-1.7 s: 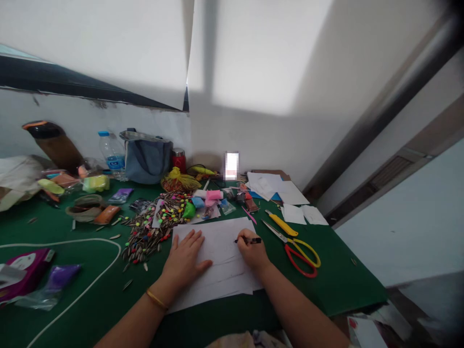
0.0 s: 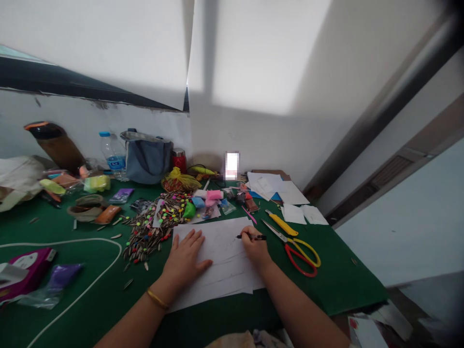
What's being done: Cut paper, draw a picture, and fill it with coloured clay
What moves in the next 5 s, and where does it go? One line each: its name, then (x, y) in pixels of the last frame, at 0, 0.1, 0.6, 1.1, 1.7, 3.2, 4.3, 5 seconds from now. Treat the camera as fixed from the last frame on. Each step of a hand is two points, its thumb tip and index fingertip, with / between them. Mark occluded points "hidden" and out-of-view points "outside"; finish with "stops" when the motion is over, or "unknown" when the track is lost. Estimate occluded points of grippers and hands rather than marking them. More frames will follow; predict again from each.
left hand: (208, 261)/(205, 238) (207, 261)/(205, 238) (203, 257)/(205, 236) (205, 258)/(205, 237) (206, 259)/(205, 236) (208, 261)/(206, 237) (205, 286)/(210, 244) (207, 276)/(206, 243)
right hand: (245, 234)/(241, 236) (245, 231)/(240, 230) (239, 234)/(235, 229) (240, 234)/(237, 229) (242, 232)/(239, 224) stops

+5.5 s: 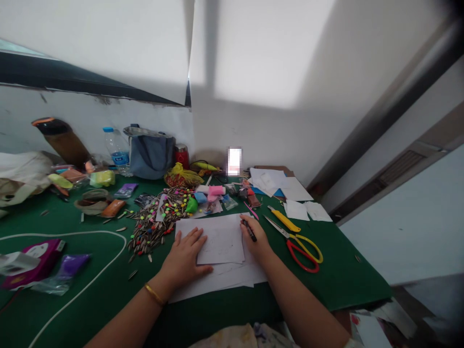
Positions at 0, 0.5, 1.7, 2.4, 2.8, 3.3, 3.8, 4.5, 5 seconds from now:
small bag of pink clay: (212, 198) (212, 198) (212, 197) (216, 233) (212, 231) (221, 229) (224, 228) (220, 234) (220, 237)
left hand: (209, 269)/(208, 238) (209, 266)/(209, 235) (216, 248)/(214, 231) (214, 232)/(213, 230) (213, 238)/(211, 239) (214, 240)/(216, 238) stops
right hand: (244, 227)/(241, 217) (244, 229)/(239, 218) (222, 197)/(221, 198) (222, 232)/(221, 233) (220, 239)/(220, 243) (220, 243)/(215, 243) (223, 239)/(218, 241) (219, 242)/(219, 221) (218, 241)/(217, 228)

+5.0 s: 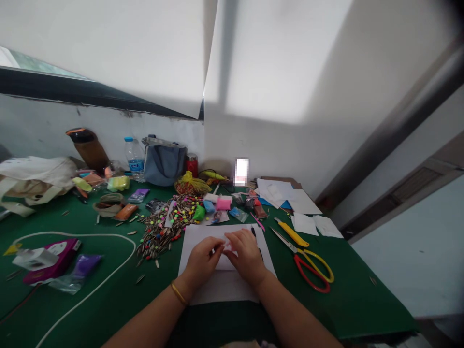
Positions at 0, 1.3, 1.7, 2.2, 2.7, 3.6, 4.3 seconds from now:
left hand: (221, 247)/(224, 245) (225, 252)/(220, 258) (223, 251)/(222, 259) (220, 249)/(221, 250) (200, 229)/(186, 214) (219, 243)/(226, 239) (221, 244)/(221, 246)
right hand: (226, 250)/(225, 236) (227, 254)/(224, 255) (233, 247)/(231, 252) (222, 257)/(229, 232) (227, 249)/(227, 242) (226, 249)/(228, 234) (231, 244)/(232, 232)

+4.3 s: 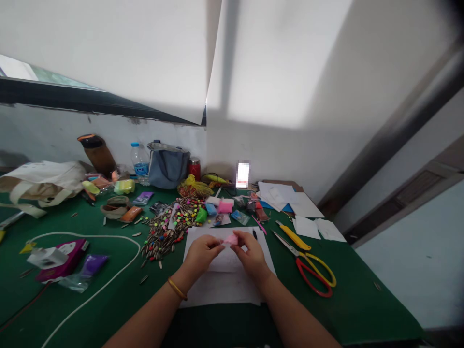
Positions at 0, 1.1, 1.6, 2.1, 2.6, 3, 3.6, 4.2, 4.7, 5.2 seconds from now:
small bag of pink clay: (231, 240) (226, 251) (226, 251) (225, 252) (239, 237) (241, 227) (246, 225) stops
large clear plastic bag: (122, 183) (122, 183) (122, 183) (122, 183) (122, 183) (122, 183) (122, 183) (122, 183) (116, 178) (110, 172)
left hand: (222, 246)/(222, 248) (226, 250)/(226, 249) (224, 252)/(226, 254) (225, 253)/(224, 255) (215, 241)/(221, 236) (207, 231)/(204, 241) (215, 227)/(212, 241) (144, 184)/(141, 183) (128, 180)/(119, 176) (134, 177)/(122, 167)
right hand: (232, 246)/(233, 234) (229, 252)/(227, 252) (230, 254)/(226, 256) (231, 255)/(227, 257) (240, 240)/(234, 232) (247, 234)/(241, 222) (213, 231)/(209, 233) (219, 245)/(218, 248) unknown

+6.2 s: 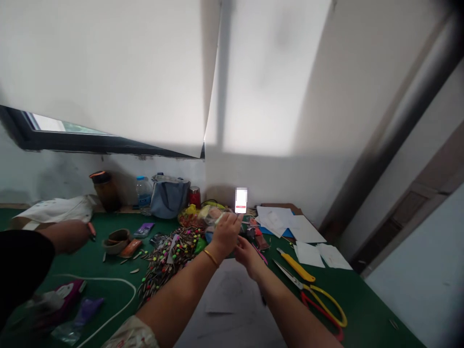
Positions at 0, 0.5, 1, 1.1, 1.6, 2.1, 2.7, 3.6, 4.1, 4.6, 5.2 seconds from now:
large clear plastic bag: (214, 217) (222, 204) (222, 225) (223, 223) (221, 208) (221, 214) (224, 209) (221, 218) (212, 217) (221, 217) (227, 218)
yellow clay packet: (213, 215) (215, 197) (213, 219) (211, 217) (206, 205) (214, 216) (213, 211) (221, 228) (204, 224) (217, 229) (223, 231)
peach clay packet: (191, 204) (231, 204) (234, 211) (234, 212) (237, 217) stops
left hand: (239, 226)/(245, 215) (211, 184)/(211, 181) (209, 215)/(206, 212) (206, 213)/(204, 213) (198, 202)/(199, 205) (206, 206)/(207, 208) (213, 207)/(202, 204) (209, 205)/(205, 209) (207, 215)/(206, 216) (220, 230)/(217, 218) (227, 238)/(225, 221)

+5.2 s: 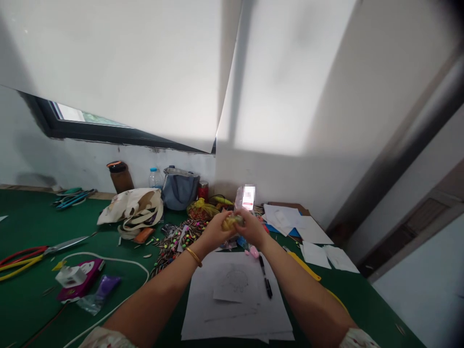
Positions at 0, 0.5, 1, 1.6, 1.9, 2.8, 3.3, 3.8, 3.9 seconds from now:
large clear plastic bag: (238, 211) (224, 198) (232, 199) (238, 208) (215, 197) (369, 249) (403, 295) hidden hidden
yellow clay packet: (233, 222) (259, 205) (249, 246) stops
yellow clay packet: hidden (203, 208) (218, 209) (230, 214) (248, 206) (242, 237) stops
pale green clay packet: hidden (268, 209) (265, 219) (261, 234) (259, 239) stops
left hand: (236, 231)/(235, 214) (211, 206)/(209, 200) (222, 215)/(218, 204) (223, 209)/(225, 208) (191, 197)/(196, 200) (248, 244)/(251, 240) (224, 254)/(227, 252) (227, 269)/(231, 266) (228, 268)/(232, 265)
right hand: (237, 224)/(232, 216) (264, 210)/(263, 203) (238, 212)/(233, 212) (230, 212)/(226, 213) (247, 209)/(244, 202) (343, 253)/(343, 256) (355, 258)/(349, 253) (254, 257)/(251, 246) (254, 254)/(252, 247)

